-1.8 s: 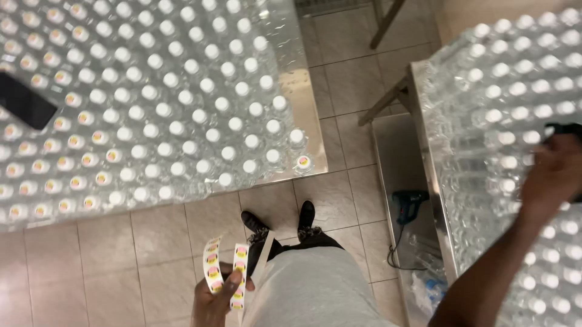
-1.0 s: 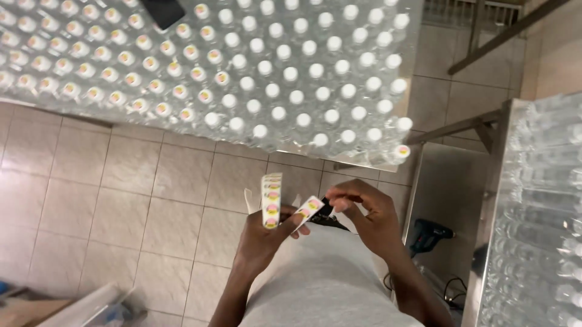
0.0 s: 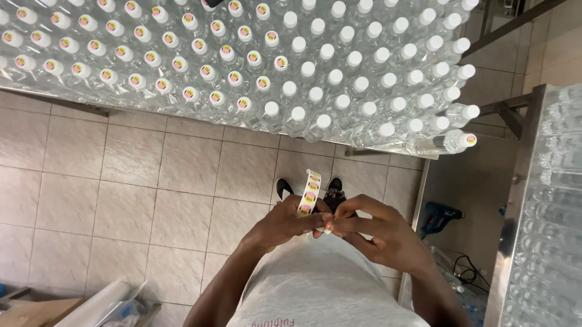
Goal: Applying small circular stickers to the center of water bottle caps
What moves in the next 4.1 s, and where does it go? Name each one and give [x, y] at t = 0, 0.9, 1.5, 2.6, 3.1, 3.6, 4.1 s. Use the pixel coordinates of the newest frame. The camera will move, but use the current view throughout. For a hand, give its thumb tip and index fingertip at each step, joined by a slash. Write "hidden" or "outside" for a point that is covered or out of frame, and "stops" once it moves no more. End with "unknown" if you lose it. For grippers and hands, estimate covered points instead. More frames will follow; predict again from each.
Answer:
strip of round stickers: [310, 195] [344, 173] [360, 165] [355, 161] [354, 163] [341, 170] [269, 188]
round pink and yellow sticker: hidden [387, 169] [408, 146] [422, 131] [424, 132] [414, 124] [331, 91]
left hand: [332, 216]/[327, 230] [387, 177]/[369, 147] [389, 176]/[384, 170] [393, 171]/[385, 163] [392, 172]/[381, 172] [374, 177]/[369, 168] [303, 187]/[296, 187]
right hand: [336, 231]/[332, 229] [399, 177]/[416, 146] [408, 171]/[425, 144] [404, 170]/[441, 129] [401, 179]/[448, 141] [386, 174]/[431, 134] [314, 123]/[334, 88]

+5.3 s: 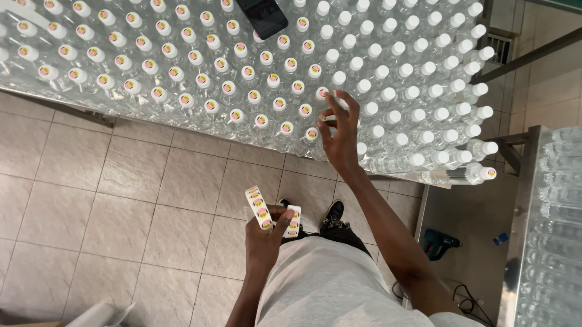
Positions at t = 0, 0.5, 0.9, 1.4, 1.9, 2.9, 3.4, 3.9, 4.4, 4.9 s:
strip of round stickers: [263, 211] [261, 208] [264, 206] [276, 189] [294, 164] [263, 120] [256, 79] [288, 66] [306, 67] [320, 68]
round pink and yellow sticker: [323, 94] [308, 90] stops
left hand: [292, 212]/[288, 213] [290, 209]/[285, 212] [292, 207]/[289, 210] [304, 191]/[301, 195] [322, 164]/[316, 171] [292, 130]/[291, 137] [288, 93]/[284, 97] [316, 87]/[318, 71] [334, 89]/[331, 89] [343, 91]/[346, 82]
right hand: [319, 117]/[325, 96] [333, 113]/[343, 86] [332, 105]/[346, 75] [351, 93]/[361, 71] [349, 87]/[355, 63] [341, 73]/[341, 68] [333, 83]/[333, 67] [322, 86]/[323, 72] [349, 85]/[351, 75] [359, 82]/[376, 54]

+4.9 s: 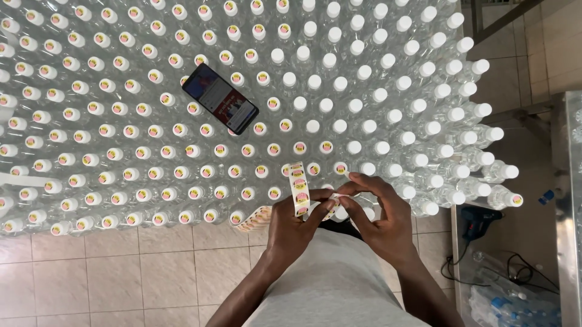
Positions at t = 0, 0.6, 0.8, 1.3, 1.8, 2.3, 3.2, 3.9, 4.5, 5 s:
strip of round stickers: [299, 190] [300, 187] [298, 186] [282, 186] [283, 187] [264, 190] [237, 206] stops
round pink and yellow sticker: [352, 176] [365, 170] [364, 166] [343, 168] [341, 160] [303, 148] [317, 92] [305, 80] hidden hidden
left hand: [329, 203]/[330, 188] [333, 203]/[328, 192] [332, 205]/[330, 190] [319, 203]/[316, 200] [317, 207]/[318, 192] [294, 205]/[295, 203] [266, 214]/[270, 215] stops
right hand: [343, 199]/[352, 172] [343, 202]/[362, 166] [343, 198]/[362, 162] [333, 207]/[355, 166] [325, 205]/[342, 168] [300, 199]/[311, 150] [309, 122]/[303, 103] [299, 102]/[304, 79] [295, 100]/[288, 85] [302, 81]/[309, 59]

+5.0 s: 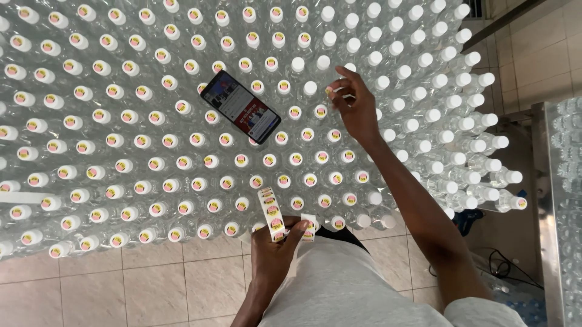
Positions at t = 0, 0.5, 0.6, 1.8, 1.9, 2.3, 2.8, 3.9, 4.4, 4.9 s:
strip of round stickers: [273, 215] [269, 214] [269, 214] [263, 217] [262, 218] [260, 217] [273, 205] [323, 204] [339, 197] [346, 199]
left hand: [304, 222]/[306, 228] [301, 221]/[302, 221] [300, 220]/[301, 221] [295, 223]/[297, 227] [293, 224]/[296, 227] [289, 220]/[291, 220] [304, 219]/[301, 212] [354, 218]/[354, 206] [367, 212]/[362, 214] [372, 212]/[367, 205]
right hand: [330, 91]/[337, 70] [337, 89]/[337, 69] [338, 89]/[336, 70] [310, 87]/[308, 85] [310, 87]/[308, 77] [319, 77]/[311, 73] [313, 221]/[305, 210] [368, 217]/[375, 197] [383, 220]/[401, 199] [386, 209]/[417, 179]

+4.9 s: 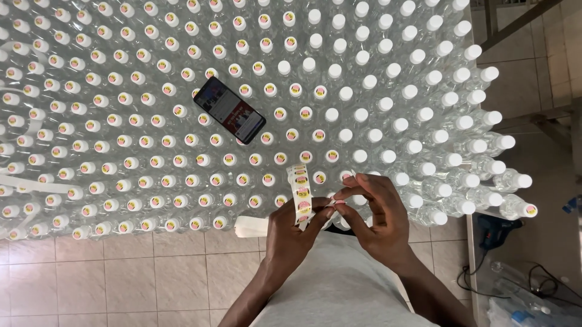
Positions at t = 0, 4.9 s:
right hand: [342, 207]/[361, 177] [358, 153]/[363, 138]

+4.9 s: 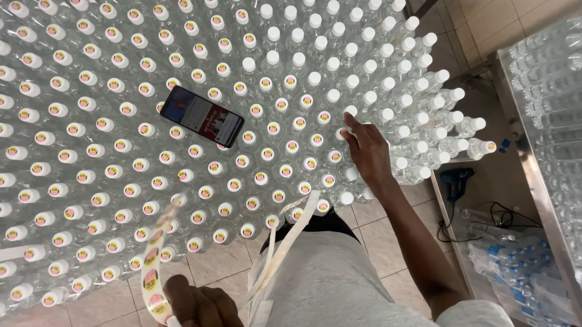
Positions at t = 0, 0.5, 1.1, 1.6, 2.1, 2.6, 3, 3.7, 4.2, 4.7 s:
strip of round stickers: hidden hidden [230, 277] [333, 213] [354, 216] [364, 216] [371, 208] [366, 201] [355, 191] [350, 189]
right hand: [345, 132]/[346, 116] [362, 136]/[365, 130] [364, 151]/[362, 144] [391, 208]/[386, 189] [404, 206]/[403, 199] [415, 210]/[420, 201] [417, 199]/[423, 180] [411, 199]/[433, 159] [402, 198]/[418, 154] [400, 192]/[420, 157]

